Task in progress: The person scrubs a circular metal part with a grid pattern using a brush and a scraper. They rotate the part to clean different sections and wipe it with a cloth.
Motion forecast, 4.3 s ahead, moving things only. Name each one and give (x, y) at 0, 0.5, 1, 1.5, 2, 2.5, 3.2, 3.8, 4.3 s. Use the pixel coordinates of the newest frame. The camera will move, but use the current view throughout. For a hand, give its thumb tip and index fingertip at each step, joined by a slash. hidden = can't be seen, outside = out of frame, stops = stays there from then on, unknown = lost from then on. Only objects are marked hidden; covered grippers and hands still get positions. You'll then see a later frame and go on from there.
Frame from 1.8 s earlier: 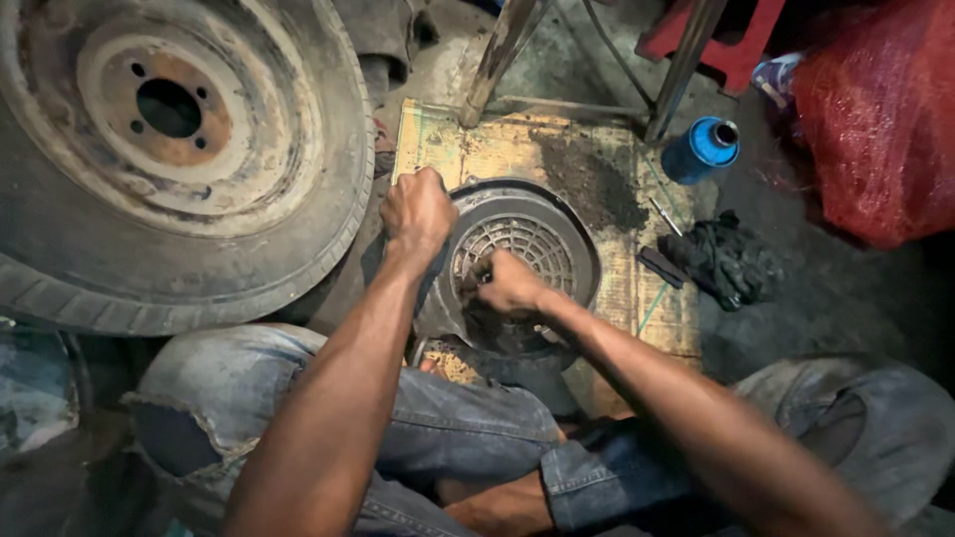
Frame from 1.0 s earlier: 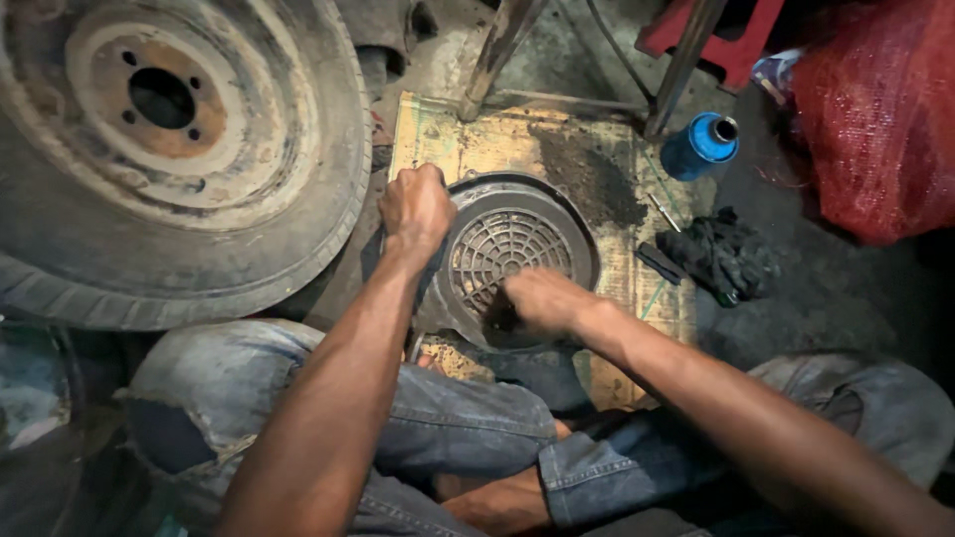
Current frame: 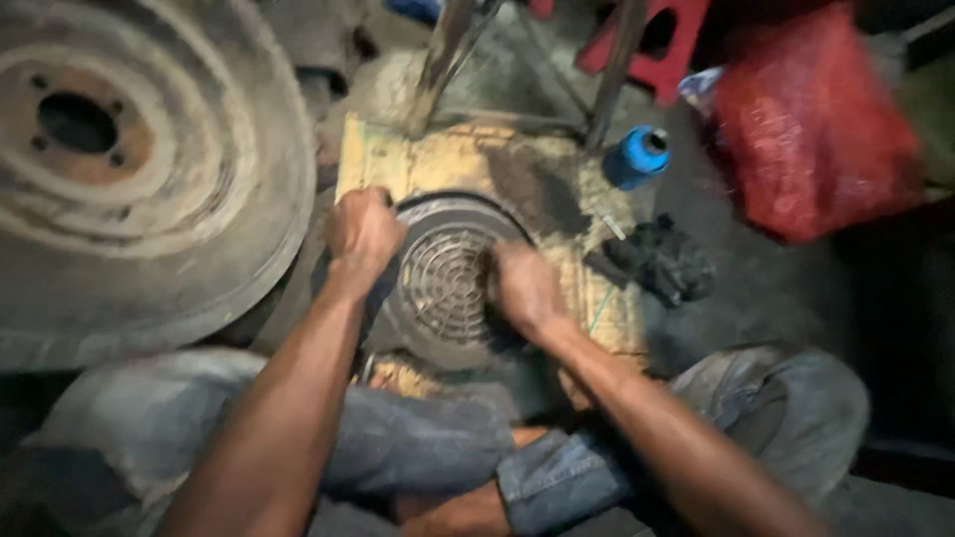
right hand: (502, 269)/(499, 258) (498, 266)/(501, 255) (497, 268)/(502, 248) (455, 269)/(463, 253) (502, 279)/(515, 261) (494, 255)/(501, 247) (503, 255)/(506, 238) (496, 264)/(495, 277) (507, 246)/(513, 254)

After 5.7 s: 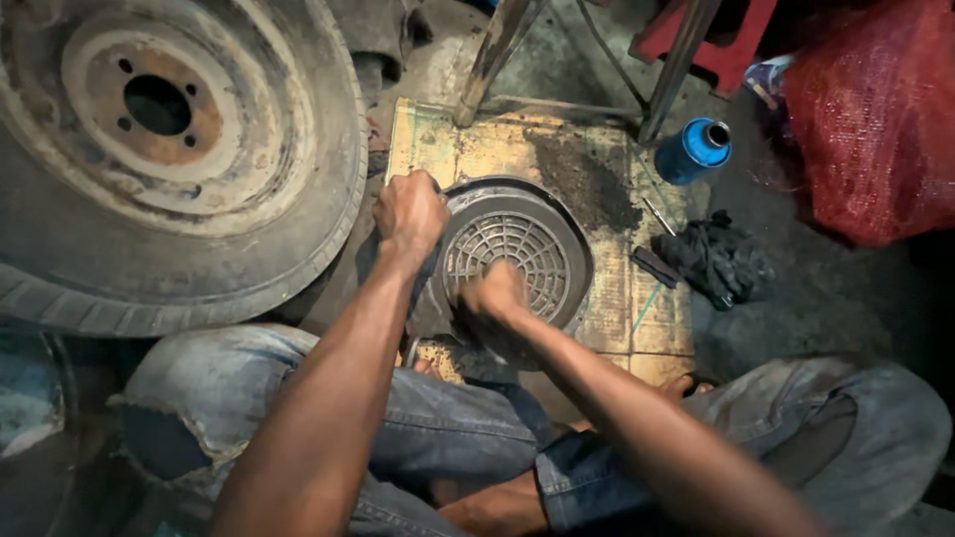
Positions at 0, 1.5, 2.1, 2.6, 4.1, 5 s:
round gray grille cover: (500, 264) (503, 262) (504, 270) (492, 219) (414, 102) (447, 231)
flat-handled brush: hidden hidden (613, 232) (635, 228) (547, 288) (595, 231)
left hand: (443, 200)/(429, 192) (445, 198)/(435, 195) (440, 196)/(435, 195) (404, 178)/(395, 175) (408, 182)/(411, 193) (389, 186)/(401, 192)
right hand: (460, 292)/(489, 283) (504, 253)/(515, 232) (611, 178)/(614, 178) (643, 180)/(645, 184) (561, 301)/(547, 272) (592, 221)/(595, 205)

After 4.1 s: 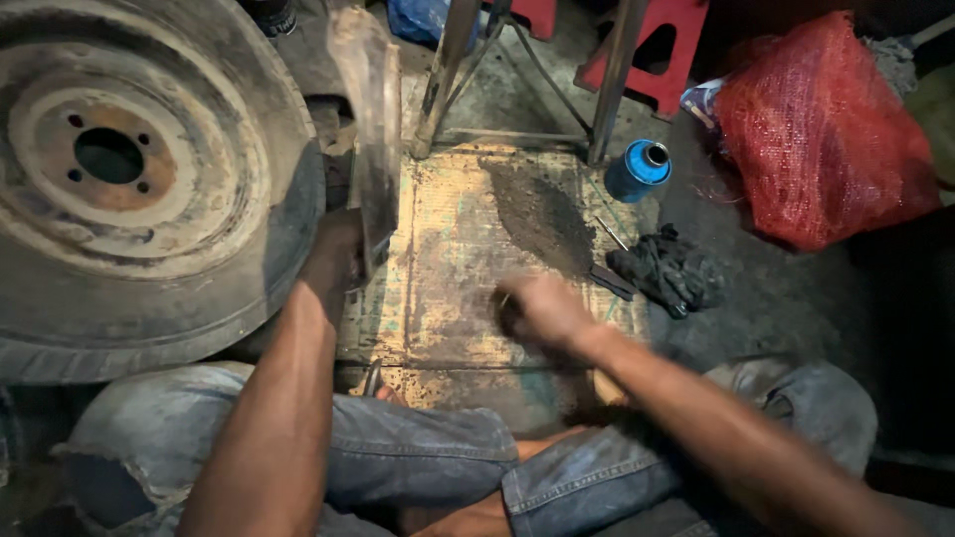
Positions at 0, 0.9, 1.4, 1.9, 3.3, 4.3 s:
round gray grille cover: (373, 142) (410, 260) (446, 309) (475, 316) (478, 315) (483, 315)
flat-handled brush: (506, 307) (547, 250) (556, 234) (565, 251) (462, 300) (499, 250)
left hand: (372, 216)/(377, 226) (350, 221)/(364, 225) (384, 262)/(394, 252) (421, 264)/(408, 244) (431, 346)/(434, 244) (438, 340)/(437, 242)
right hand: (520, 319)/(505, 292) (543, 241)/(545, 226) (554, 229)/(557, 212) (547, 235)/(547, 219) (476, 308)/(451, 268) (512, 262)/(496, 231)

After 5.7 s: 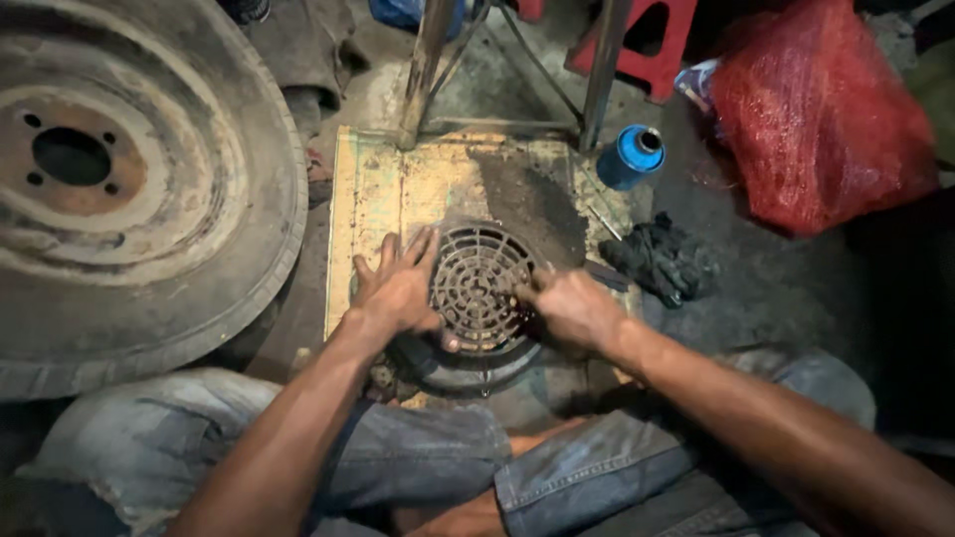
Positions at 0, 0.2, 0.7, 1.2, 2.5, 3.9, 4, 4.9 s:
flat-handled brush: (534, 292) (527, 257) (543, 273) (536, 247) (542, 275) hidden hidden (507, 274)
right hand: (551, 304)/(518, 280) (548, 271)/(521, 245) (559, 289)/(528, 259) (540, 250)/(531, 222) (558, 289)/(553, 262) (536, 265)/(539, 269) (524, 260)/(526, 266) (517, 261)/(518, 254)

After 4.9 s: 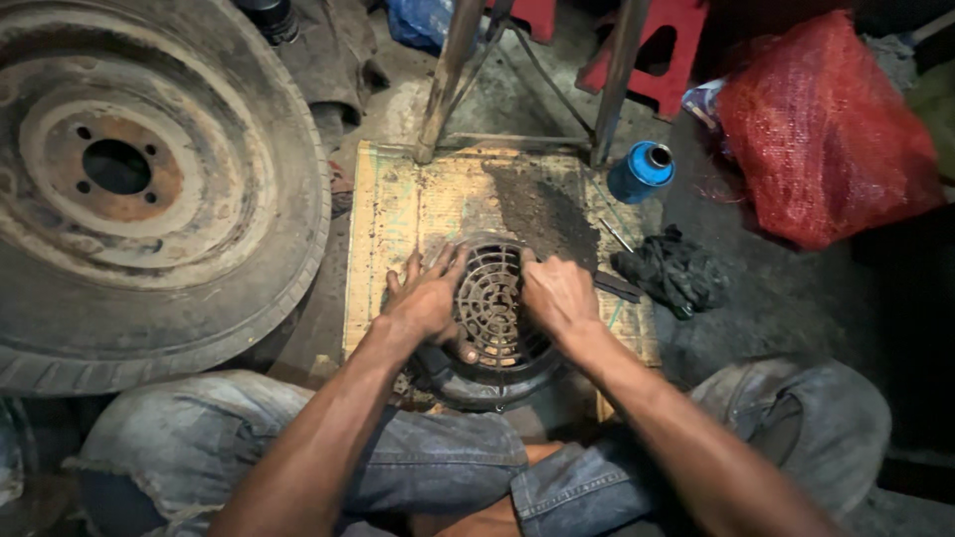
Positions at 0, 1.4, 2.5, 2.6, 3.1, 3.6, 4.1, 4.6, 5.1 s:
flat-handled brush: (524, 283) (539, 272) (513, 273) (510, 276) (490, 291) (482, 273) (496, 286) (477, 280) (482, 301)
left hand: (447, 339)/(463, 242) (437, 333)/(451, 237) (425, 336)/(456, 241) (424, 335)/(455, 240) (431, 337)/(447, 245) (452, 354)/(445, 240) (431, 336)/(443, 243) (459, 360)/(447, 244) (458, 358)/(444, 246)
right hand: (534, 271)/(535, 265) (528, 267)/(532, 259) (504, 271)/(506, 259) (503, 273)/(506, 259) (490, 290)/(480, 272) (495, 286)/(486, 272) (492, 279)/(484, 265) (489, 280)/(486, 268) (510, 308)/(465, 275)

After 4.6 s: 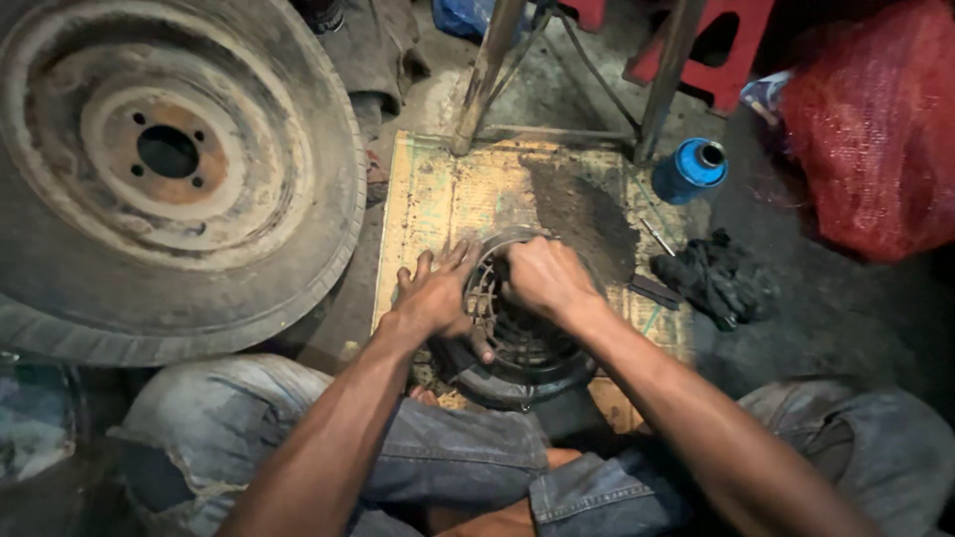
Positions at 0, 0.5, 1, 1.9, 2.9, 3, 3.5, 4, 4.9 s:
flat-handled brush: (503, 277) (507, 300) (507, 298) (530, 318) (517, 304) (514, 301) (526, 294) (529, 288) (521, 294)
right hand: (515, 278)/(513, 266) (535, 308)/(491, 272) (527, 317)/(492, 269) (554, 328)/(523, 312) (516, 310)/(502, 285) (511, 309)/(497, 284) (531, 301)/(515, 280) (529, 299)/(513, 282) (521, 305)/(506, 285)

